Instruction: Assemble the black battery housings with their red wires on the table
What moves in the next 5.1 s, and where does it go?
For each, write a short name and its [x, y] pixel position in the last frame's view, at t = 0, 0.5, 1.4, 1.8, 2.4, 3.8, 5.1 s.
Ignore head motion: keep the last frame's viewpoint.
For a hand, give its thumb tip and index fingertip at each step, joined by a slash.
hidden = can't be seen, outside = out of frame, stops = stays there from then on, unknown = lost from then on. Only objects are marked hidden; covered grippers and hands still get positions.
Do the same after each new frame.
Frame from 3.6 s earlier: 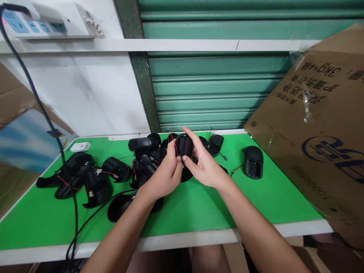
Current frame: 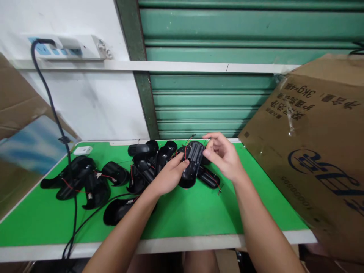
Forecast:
black battery housing with red wire: [192, 163] [191, 172] [184, 159] [185, 162] [185, 162] [188, 160] [206, 176]
left hand: [191, 159]/[194, 156] [193, 165]/[201, 161] [176, 149]/[183, 141] [179, 151]/[187, 142] [179, 151]/[187, 144] [186, 160]/[190, 148] [209, 183]/[209, 162]
right hand: [201, 148]/[202, 140] [194, 151]/[197, 151] [189, 158]/[180, 161] [187, 159]/[186, 145] [187, 160]/[186, 155] [191, 160]/[188, 136] [218, 179]/[215, 154]

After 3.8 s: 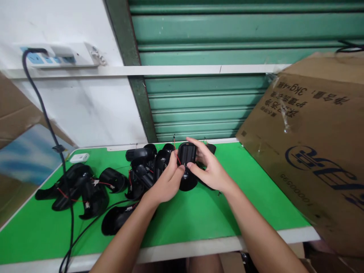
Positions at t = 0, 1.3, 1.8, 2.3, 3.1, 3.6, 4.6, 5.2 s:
black battery housing with red wire: [187, 163] [209, 179] hidden hidden hidden hidden hidden hidden
black battery housing with red wire: [210, 149] [210, 149] [210, 149] [210, 149] [212, 159] [195, 167] [188, 162] [192, 164]
left hand: [184, 163]/[188, 150] [208, 185]/[208, 164] [222, 208]/[223, 203] [199, 198]/[204, 195] [196, 157]/[197, 153] [193, 158]/[196, 150] [189, 157]/[189, 154] [194, 170]/[191, 149]
right hand: [190, 163]/[186, 139] [217, 181]/[213, 155] unknown

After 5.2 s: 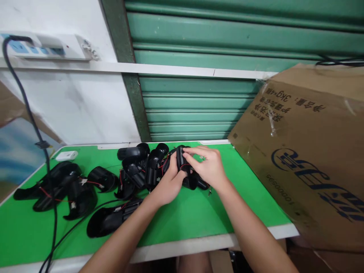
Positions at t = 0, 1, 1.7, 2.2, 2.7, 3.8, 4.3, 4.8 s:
black battery housing with red wire: [183, 164] [173, 162] [174, 167] [171, 169] [167, 167] [186, 164] [185, 165] [192, 167]
left hand: [185, 169]/[183, 149] [179, 159]/[172, 145] [181, 167]/[175, 146] [181, 167]/[177, 148] [180, 168]/[174, 145] [179, 164]/[180, 150] [178, 165]/[181, 155] [181, 164]/[181, 150]
right hand: [185, 154]/[180, 152] [184, 159]/[179, 162] [183, 164]/[179, 155] [182, 164]/[181, 158] [181, 165]/[179, 170] [181, 165]/[178, 140] [181, 165]/[179, 140] [184, 161]/[178, 141]

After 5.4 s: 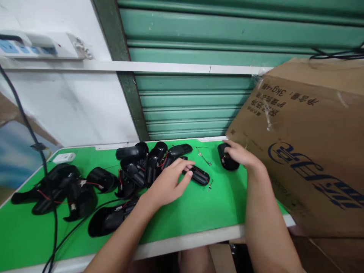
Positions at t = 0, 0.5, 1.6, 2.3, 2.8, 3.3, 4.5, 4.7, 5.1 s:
black battery housing with red wire: [197, 174] [197, 174] [196, 176] [184, 167] [184, 172] [179, 165] [186, 175] [181, 168] [181, 164]
left hand: [191, 172]/[195, 165] [193, 181]/[197, 171] [192, 187]/[190, 156] [188, 161]/[188, 161] [188, 167]/[186, 167] [181, 156]/[179, 159] [194, 166]/[192, 164] [184, 155]/[184, 156] [178, 153]/[181, 148]
right hand: [224, 147]/[220, 139] [203, 151]/[204, 150] [200, 184]/[201, 177] [194, 157]/[198, 150] [195, 162]/[197, 166] [184, 164]/[183, 163] [188, 160]/[186, 152] [198, 144]/[198, 140] [183, 154]/[182, 154]

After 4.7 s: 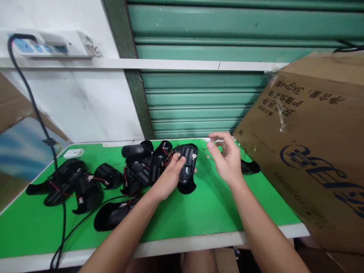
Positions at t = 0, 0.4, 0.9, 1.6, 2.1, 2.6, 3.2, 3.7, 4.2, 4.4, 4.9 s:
left hand: [190, 154]/[190, 156] [184, 152]/[187, 147] [180, 152]/[187, 146] [181, 154]/[188, 146] [182, 155]/[188, 147] [180, 154]/[187, 148] [179, 156]/[186, 148] [185, 165]/[190, 147] [188, 163]/[188, 150] [188, 164]/[187, 146] [186, 165]/[187, 146]
right hand: [205, 143]/[205, 140] [189, 154]/[188, 153] [188, 163]/[182, 155] [187, 164]/[189, 152] [188, 165]/[190, 153] [187, 164]/[192, 156] [188, 164]/[187, 165] [189, 164]/[185, 164] [190, 164]/[186, 140] [189, 167]/[185, 140] [187, 167]/[184, 144]

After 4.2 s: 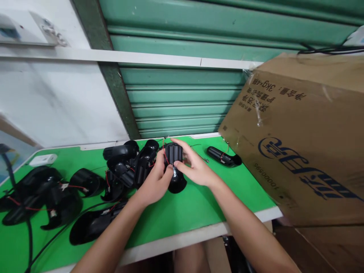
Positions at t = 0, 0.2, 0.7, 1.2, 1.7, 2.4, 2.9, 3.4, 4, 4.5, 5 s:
black battery housing with red wire: [175, 165] [174, 165] [174, 165] [174, 165] [211, 195] hidden hidden hidden hidden hidden hidden
black battery housing with red wire: [170, 149] [170, 149] [170, 149] [170, 149] [170, 149] [170, 149] [170, 149] [184, 140] [189, 153] [200, 181] [179, 170]
left hand: [173, 162]/[174, 149] [173, 163]/[172, 145] [172, 164]/[172, 145] [172, 162]/[173, 145] [188, 175]/[196, 164] [193, 193]/[198, 192] [184, 184]/[188, 176] [182, 172]/[185, 171] [178, 166]/[176, 161] [190, 164]/[199, 172] [173, 160]/[188, 163]
right hand: [176, 163]/[171, 139] [175, 166]/[170, 139] [172, 166]/[169, 142] [173, 164]/[170, 141] [222, 192]/[215, 164] unknown

